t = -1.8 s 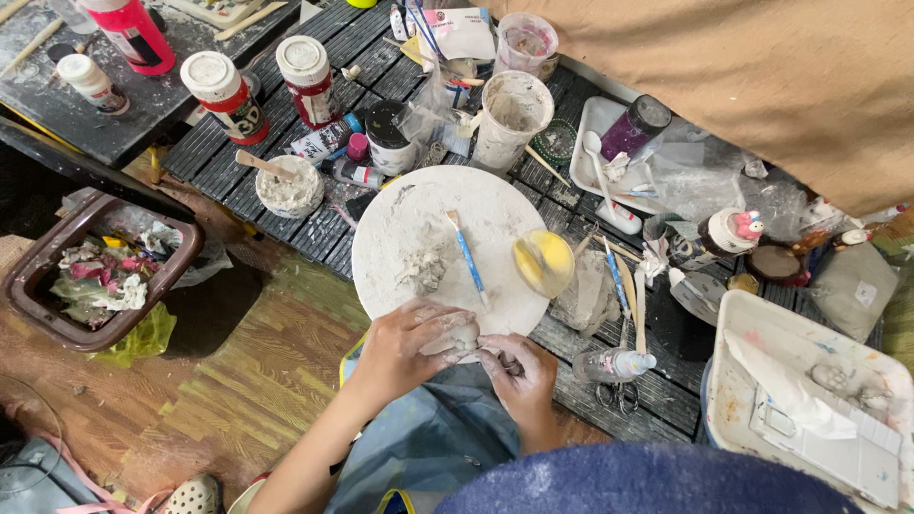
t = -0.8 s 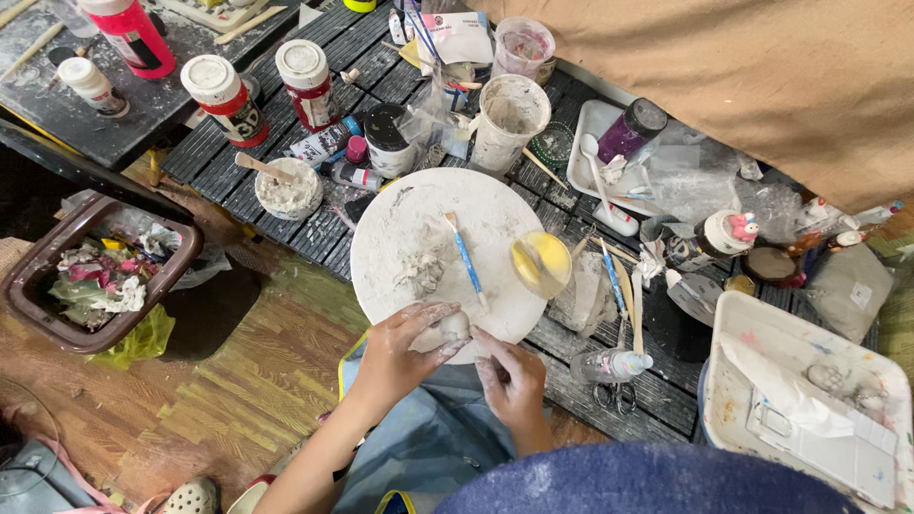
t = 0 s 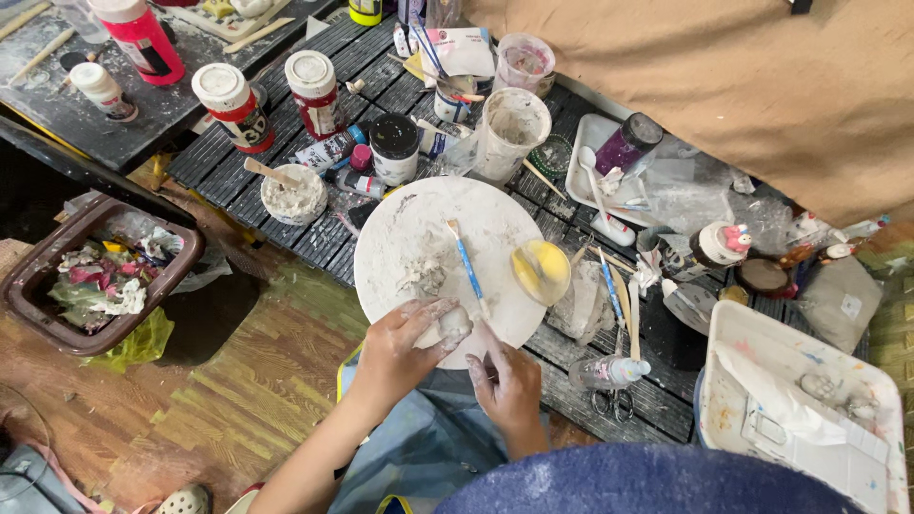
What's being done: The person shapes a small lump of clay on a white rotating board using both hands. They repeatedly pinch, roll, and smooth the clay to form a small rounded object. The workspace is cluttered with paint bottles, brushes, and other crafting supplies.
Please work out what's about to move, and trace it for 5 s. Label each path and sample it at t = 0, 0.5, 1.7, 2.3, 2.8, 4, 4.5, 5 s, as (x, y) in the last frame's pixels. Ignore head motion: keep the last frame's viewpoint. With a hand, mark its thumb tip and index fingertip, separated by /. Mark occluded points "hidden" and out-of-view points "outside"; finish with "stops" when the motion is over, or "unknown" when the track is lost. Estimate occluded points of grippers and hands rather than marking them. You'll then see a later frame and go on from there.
small gray clay piece: (491, 370) (554, 346) (501, 350) (482, 364) (475, 364) (471, 363) stops
left hand: (456, 338)/(450, 302) (466, 339)/(458, 303) (485, 387)/(487, 361) (471, 381)/(477, 358) (459, 375)/(457, 355) (458, 376)/(456, 358) (459, 386)/(456, 359) (460, 378)/(456, 358)
right hand: (467, 353)/(480, 315) (528, 334)/(557, 321) (501, 349)/(513, 326) (485, 365)/(499, 363) (478, 376)/(474, 353) (478, 366)/(480, 358) (472, 377)/(473, 365) (477, 368)/(480, 358)

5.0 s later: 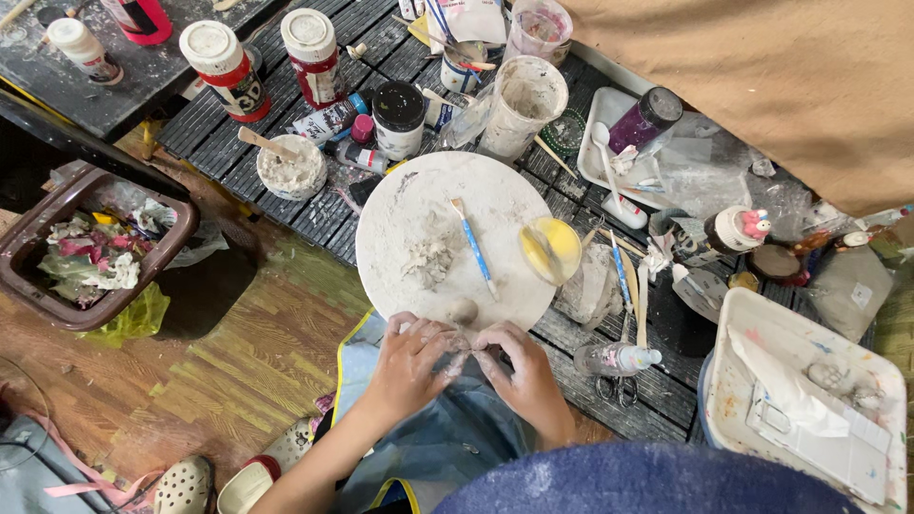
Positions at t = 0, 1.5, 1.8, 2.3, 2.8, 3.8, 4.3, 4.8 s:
small gray clay piece: (468, 343) (483, 288) stops
left hand: (461, 363)/(459, 343) (401, 246)/(399, 237) (454, 302)/(455, 283) (447, 304)/(461, 292) (437, 305)/(463, 289) (439, 307)/(461, 294) (447, 304)/(466, 278) (455, 307)/(458, 289)
right hand: (478, 352)/(482, 343) (475, 284)/(472, 278) (473, 297)/(470, 283) (472, 299)/(468, 284) (468, 303)/(467, 286) (468, 301)/(466, 287) (468, 300)/(467, 285) (476, 295)/(474, 284)

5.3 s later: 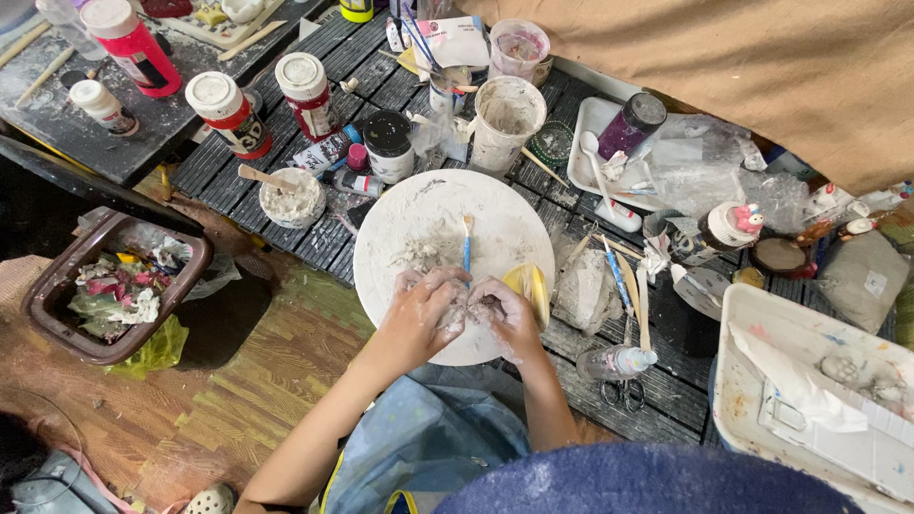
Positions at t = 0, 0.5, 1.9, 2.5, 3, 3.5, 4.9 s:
small gray clay piece: (477, 304) (477, 304) (482, 306) (481, 304) (389, 285) (385, 287) (397, 284)
flat wooden stick: (266, 178) (266, 178) (266, 178) (266, 178) (266, 178) (287, 187) (278, 160)
left hand: (459, 329)/(459, 297) (460, 322)/(461, 297) (447, 317)/(467, 303) (460, 314)/(467, 301) (401, 283)/(395, 260) (394, 285)/(388, 268) (412, 284)/(400, 273)
right hand: (475, 312)/(474, 302) (475, 310)/(473, 302) (483, 306)/(485, 297) (482, 307)/(480, 301) (483, 287)/(482, 286) (312, 200)/(316, 192) (314, 165)/(316, 165)

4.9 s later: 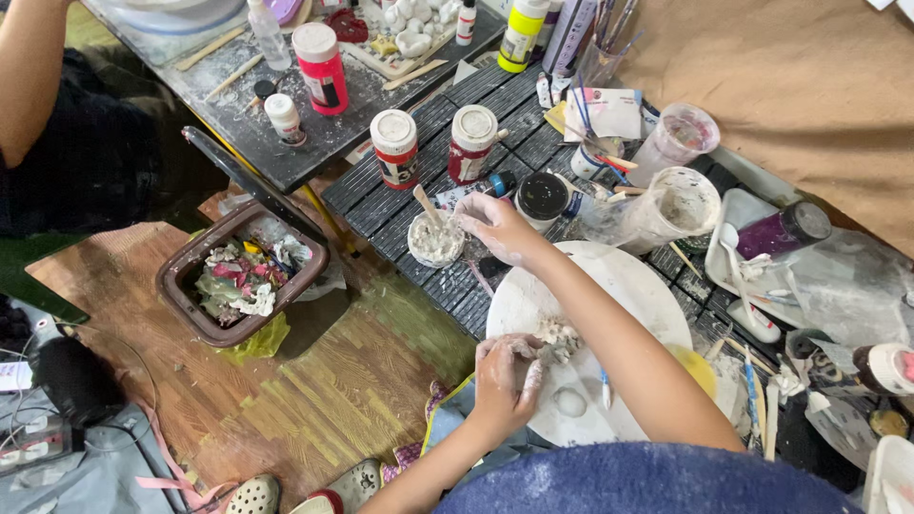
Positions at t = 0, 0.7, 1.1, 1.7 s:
small gray clay piece: (523, 364) (504, 361) (512, 384) (510, 380)
left hand: (537, 366)/(529, 354) (513, 358)/(513, 343) (520, 380)/(527, 366) (518, 376)/(524, 364)
right hand: (455, 219)/(454, 218) (588, 343)/(581, 327) (507, 289)/(508, 275) (447, 243)/(448, 233)

